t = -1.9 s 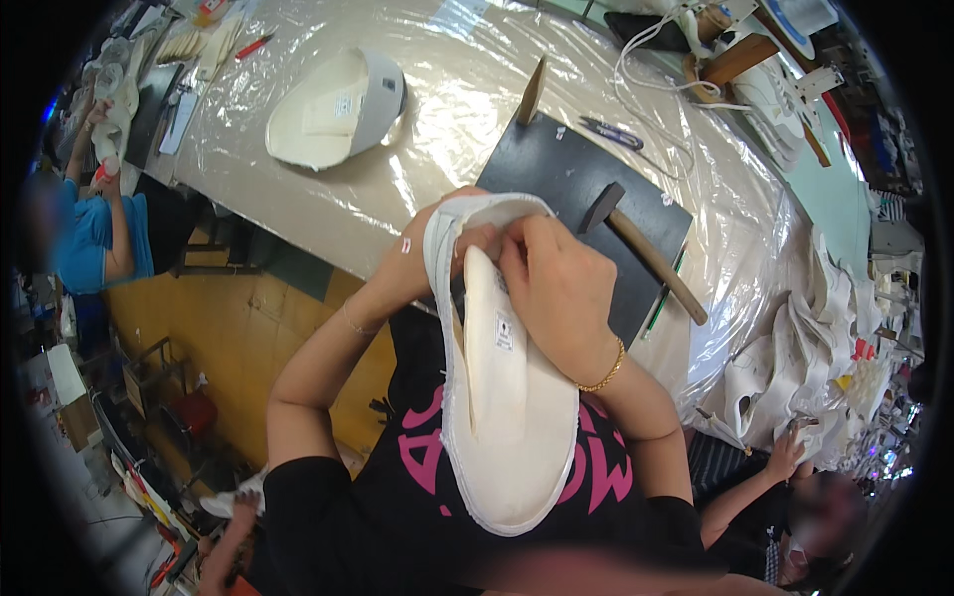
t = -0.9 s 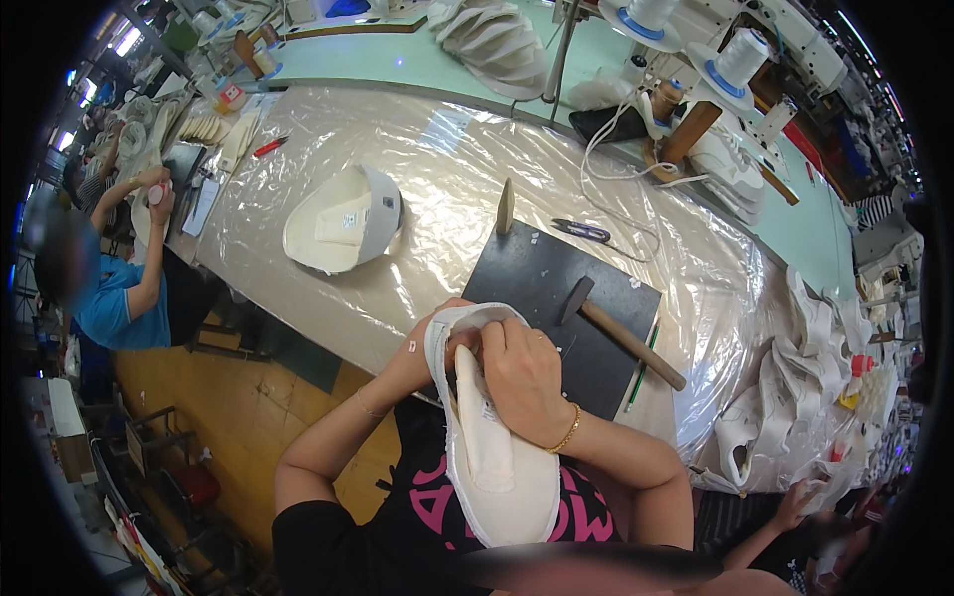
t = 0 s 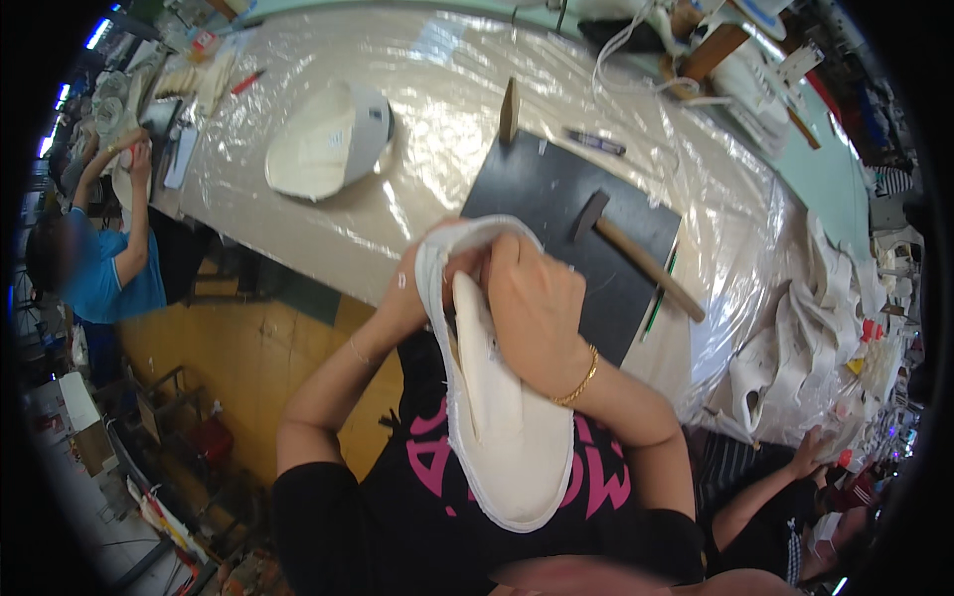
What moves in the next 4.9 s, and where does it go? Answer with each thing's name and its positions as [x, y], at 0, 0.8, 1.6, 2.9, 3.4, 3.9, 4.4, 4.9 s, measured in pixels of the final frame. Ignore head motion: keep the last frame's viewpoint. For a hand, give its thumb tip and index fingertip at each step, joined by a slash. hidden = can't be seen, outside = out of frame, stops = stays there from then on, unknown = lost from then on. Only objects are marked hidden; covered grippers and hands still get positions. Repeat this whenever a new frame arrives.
white shoe upper: [495, 375] [492, 380] [477, 384] hidden [469, 386] stops
sewing needle with white thread: hidden hidden hidden [529, 214] [553, 210] [577, 206] [613, 292] [612, 289]
left hand: [473, 250]/[476, 238] [490, 266]/[491, 242] [502, 291]/[491, 266] unknown
right hand: [485, 268]/[501, 265] [519, 217]/[524, 215] [583, 119]/[572, 123] [600, 72]/[585, 77] [631, 90]/[615, 90] [667, 174]/[649, 162] [659, 317]/[661, 295] [651, 314]/[654, 299]

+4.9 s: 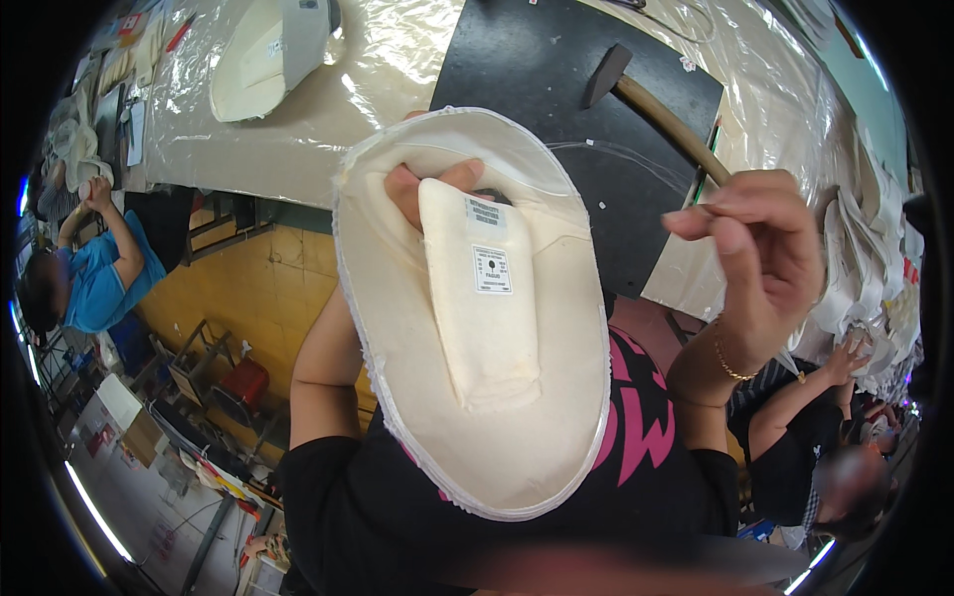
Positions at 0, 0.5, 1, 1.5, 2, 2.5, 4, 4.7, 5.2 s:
white shoe upper: [474, 311] [471, 314] [472, 315] [474, 315] [501, 254] [504, 236] [522, 229] stops
sewing needle with white thread: [656, 173] [498, 184] [494, 181] [488, 172] [500, 156] hidden hidden hidden hidden
left hand: [477, 192]/[484, 165] [484, 201]/[481, 165] [467, 178]/[458, 149] [467, 177]/[453, 138] [484, 144]/[472, 120] [483, 139]/[474, 116] [500, 142]/[494, 118] stops
right hand: [714, 216]/[719, 194] [521, 205]/[516, 190] [516, 203]/[511, 187] [517, 203]/[512, 189] [515, 177]/[520, 167] [510, 165]/[515, 158] [527, 167]/[530, 161] stops

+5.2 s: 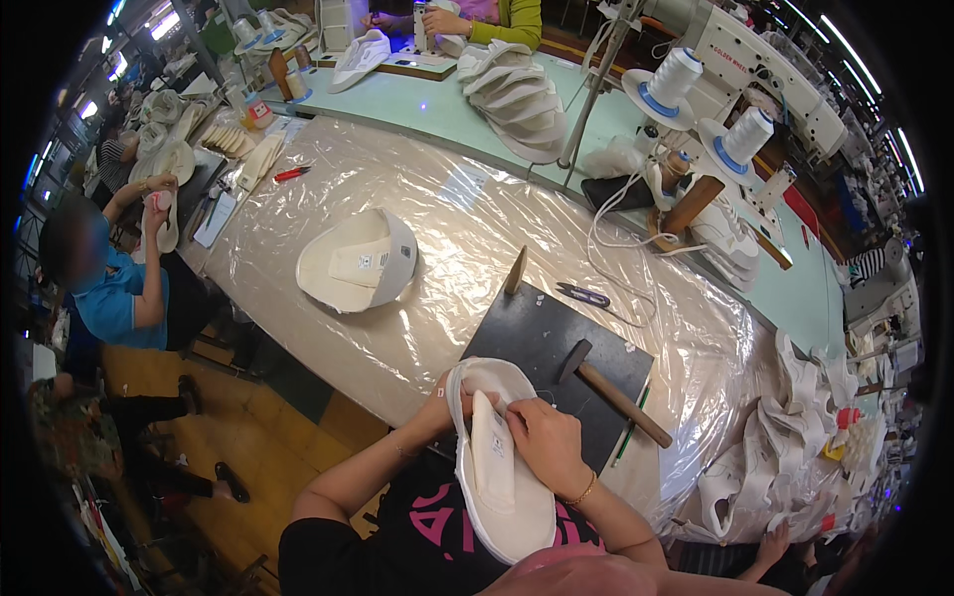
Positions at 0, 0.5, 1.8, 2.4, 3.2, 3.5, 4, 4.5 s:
white shoe upper: [499, 459] [498, 460] [466, 437] [482, 451] [487, 453] stops
left hand: [498, 398]/[497, 381] [497, 397]/[495, 380] [486, 381]/[482, 386] [486, 396]/[480, 394] [487, 392]/[484, 385] stops

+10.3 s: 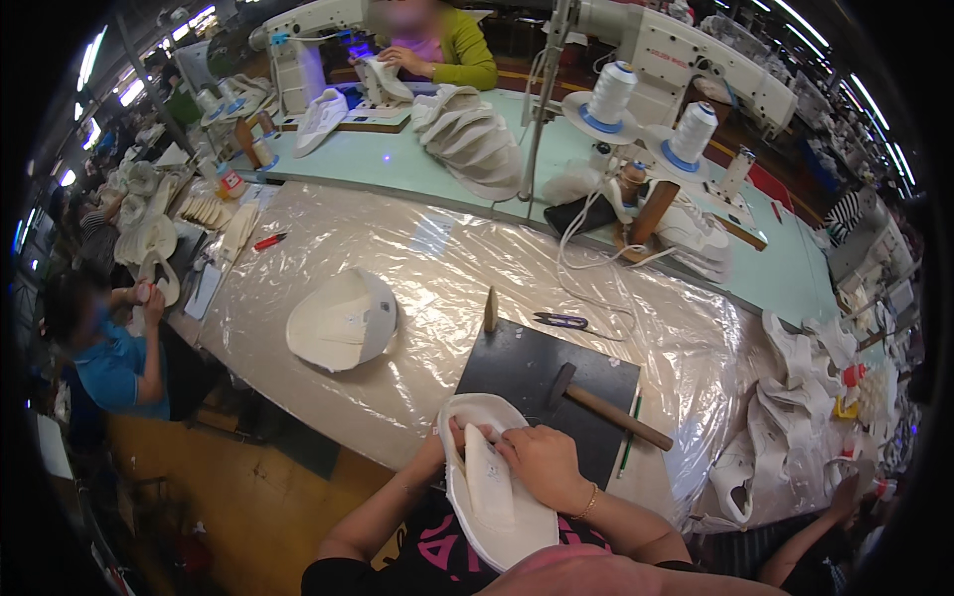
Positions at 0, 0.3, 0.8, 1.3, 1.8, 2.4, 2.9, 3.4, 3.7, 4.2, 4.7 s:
left hand: [487, 429]/[484, 436] [490, 427]/[489, 430] [484, 424]/[484, 431] [484, 421]/[487, 420] [491, 429]/[486, 421] [503, 425]/[494, 409] [498, 425]/[493, 397] [495, 419]/[489, 389] [481, 397]/[483, 388] [486, 398]/[482, 387] [496, 406]/[491, 392]
right hand: [500, 452]/[509, 445] [502, 451]/[509, 445] [501, 446]/[507, 442] [503, 441]/[508, 433] [510, 448]/[516, 441] [512, 444]/[517, 440] [515, 446]/[520, 439] [513, 440]/[518, 427] [513, 435]/[516, 423] [517, 433]/[517, 423] [517, 437]/[524, 437]

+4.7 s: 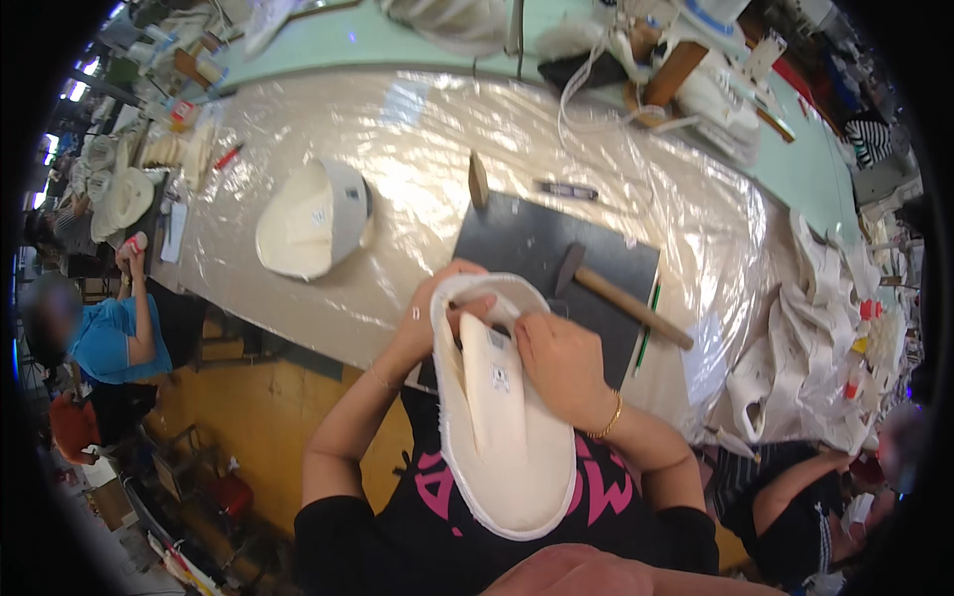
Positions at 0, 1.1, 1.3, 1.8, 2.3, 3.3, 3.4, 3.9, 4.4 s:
white shoe upper: [502, 402] [493, 382] [493, 385] [491, 401] [487, 413] [499, 415] [499, 416] [495, 418] [491, 420]
left hand: [492, 299]/[486, 281] [480, 286]/[485, 269] [471, 281]/[482, 273] [455, 274]/[460, 268] [482, 295]/[475, 275] [488, 293]/[484, 270] [488, 296]/[484, 273] [491, 298]/[484, 270] [496, 305]/[489, 278]

